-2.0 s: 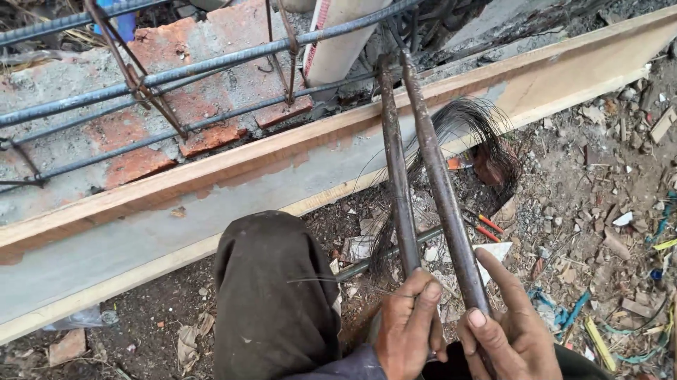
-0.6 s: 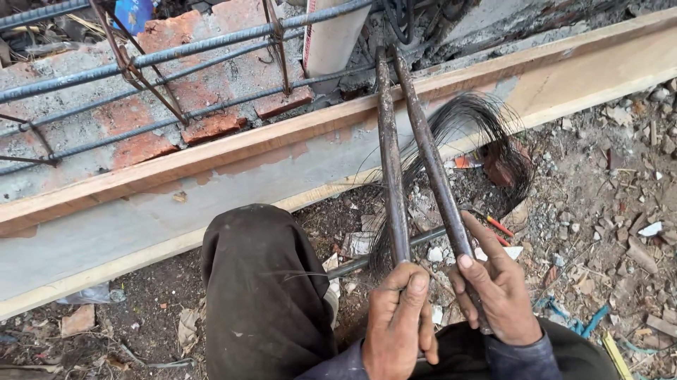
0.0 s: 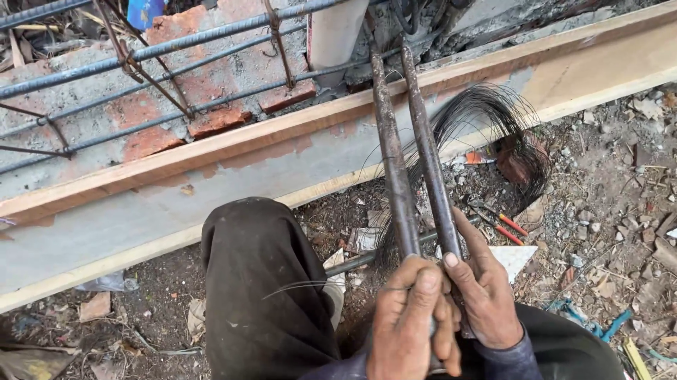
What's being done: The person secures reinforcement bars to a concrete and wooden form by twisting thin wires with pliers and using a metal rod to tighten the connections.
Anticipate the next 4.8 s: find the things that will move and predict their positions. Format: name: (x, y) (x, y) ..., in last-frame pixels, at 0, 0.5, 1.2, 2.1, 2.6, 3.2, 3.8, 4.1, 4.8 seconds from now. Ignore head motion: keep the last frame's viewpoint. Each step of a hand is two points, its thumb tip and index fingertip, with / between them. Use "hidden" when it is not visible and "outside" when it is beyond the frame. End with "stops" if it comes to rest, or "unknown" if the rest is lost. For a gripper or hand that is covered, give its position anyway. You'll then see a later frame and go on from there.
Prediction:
steel rebar bending rod: (394, 174) (368, 173) (384, 172) (407, 159) (381, 178) (379, 166) (388, 156) (390, 158) (416, 164)
steel rebar bending rod: (432, 174) (425, 170) (428, 178) (432, 178) (456, 174) (494, 128) (472, 120) (474, 119) (474, 114)
thin piece of tie wire: (338, 284) (305, 279) (320, 288) (317, 276) (316, 270) (318, 264) (330, 263) (336, 271) (370, 265)
left hand: (427, 267)/(441, 290) (378, 272)/(381, 295) (403, 283)/(410, 303) (449, 267)/(464, 280) (393, 272)/(397, 293) (400, 268)/(408, 286) (411, 259)/(417, 282) (413, 263)/(419, 285) (458, 245)/(466, 266)
right hand: (448, 256)/(457, 212) (431, 255)/(430, 225) (438, 262)/(438, 235) (448, 253)/(458, 210) (465, 249)/(478, 205) (538, 202)/(554, 206) (527, 204)/(555, 211) (532, 196)/(556, 190) (522, 192)/(545, 173)

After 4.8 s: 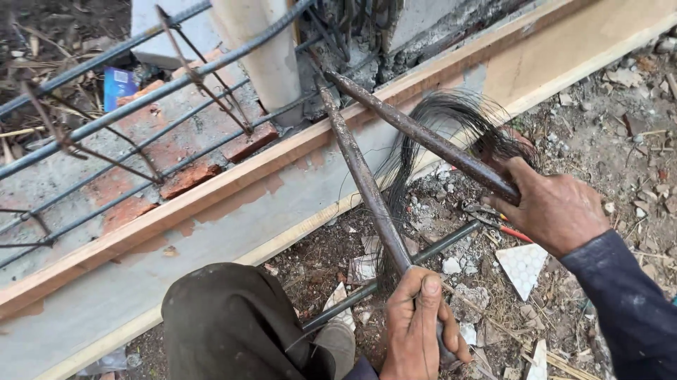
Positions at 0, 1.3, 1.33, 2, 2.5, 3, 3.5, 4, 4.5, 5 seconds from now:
steel rebar bending rod: (372, 201) (347, 186) (346, 186) (323, 199) (320, 183) (385, 209) (280, 182) (240, 208) (202, 369) (369, 238)
steel rebar bending rod: (428, 139) (413, 133) (413, 133) (407, 143) (462, 234) (461, 230) (458, 241) (533, 255) (131, 331) (131, 331)
thin piece of tie wire: (344, 311) (419, 342) (417, 342) (270, 344) (269, 345) (239, 356) (180, 263) (159, 305) (74, 361) outside
left hand: (429, 275)/(444, 296) (420, 269)/(431, 288) (418, 269)/(429, 287) (360, 283)/(371, 307) (363, 295)/(374, 303) (360, 347)/(360, 347) (183, 313)/(182, 313) (144, 357)/(151, 352) outside outside
right hand: (494, 206)/(513, 182) (480, 190)/(499, 170) (478, 191)/(499, 173) (470, 210)/(493, 199) (467, 285)/(482, 280) (475, 267)/(465, 255) (534, 328)/(535, 315) (578, 318)/(580, 299) (414, 267)/(340, 184) (429, 188)/(416, 205)

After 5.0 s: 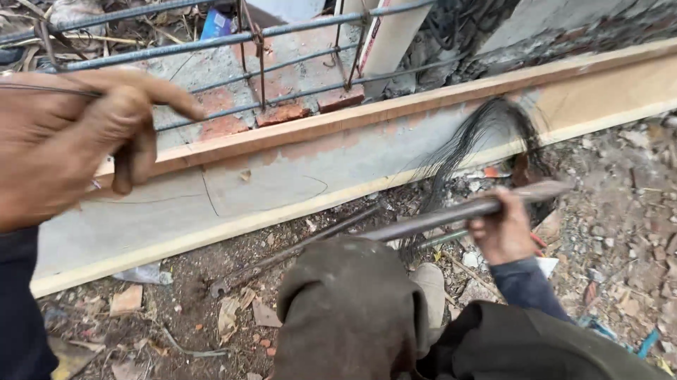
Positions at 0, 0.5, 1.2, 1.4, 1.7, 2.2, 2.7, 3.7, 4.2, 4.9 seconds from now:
steel rebar bending rod: (450, 213) (402, 224) hidden hidden hidden hidden hidden hidden hidden hidden
thin piece of tie wire: (74, 93) (427, 104) (673, 107) (622, 121) (634, 116) (618, 142) (604, 164) (509, 145) (509, 119) (458, 70)
left hand: (152, 101)/(197, 115) (463, 151)/(420, 180) (639, 163)/(597, 185) (603, 177)/(574, 193) (640, 119)/(651, 110) outside (561, 130)/(533, 117) (474, 83)/(493, 101) (503, 139)/(492, 118) (429, 78)/(437, 60)
right hand: (503, 186)/(486, 199) (530, 154)/(503, 108) outside (673, 125)/(646, 120) (642, 123)/(648, 116) outside (655, 201)/(654, 215) (527, 149)/(518, 155) (516, 124)/(517, 128) (489, 71)/(484, 67)

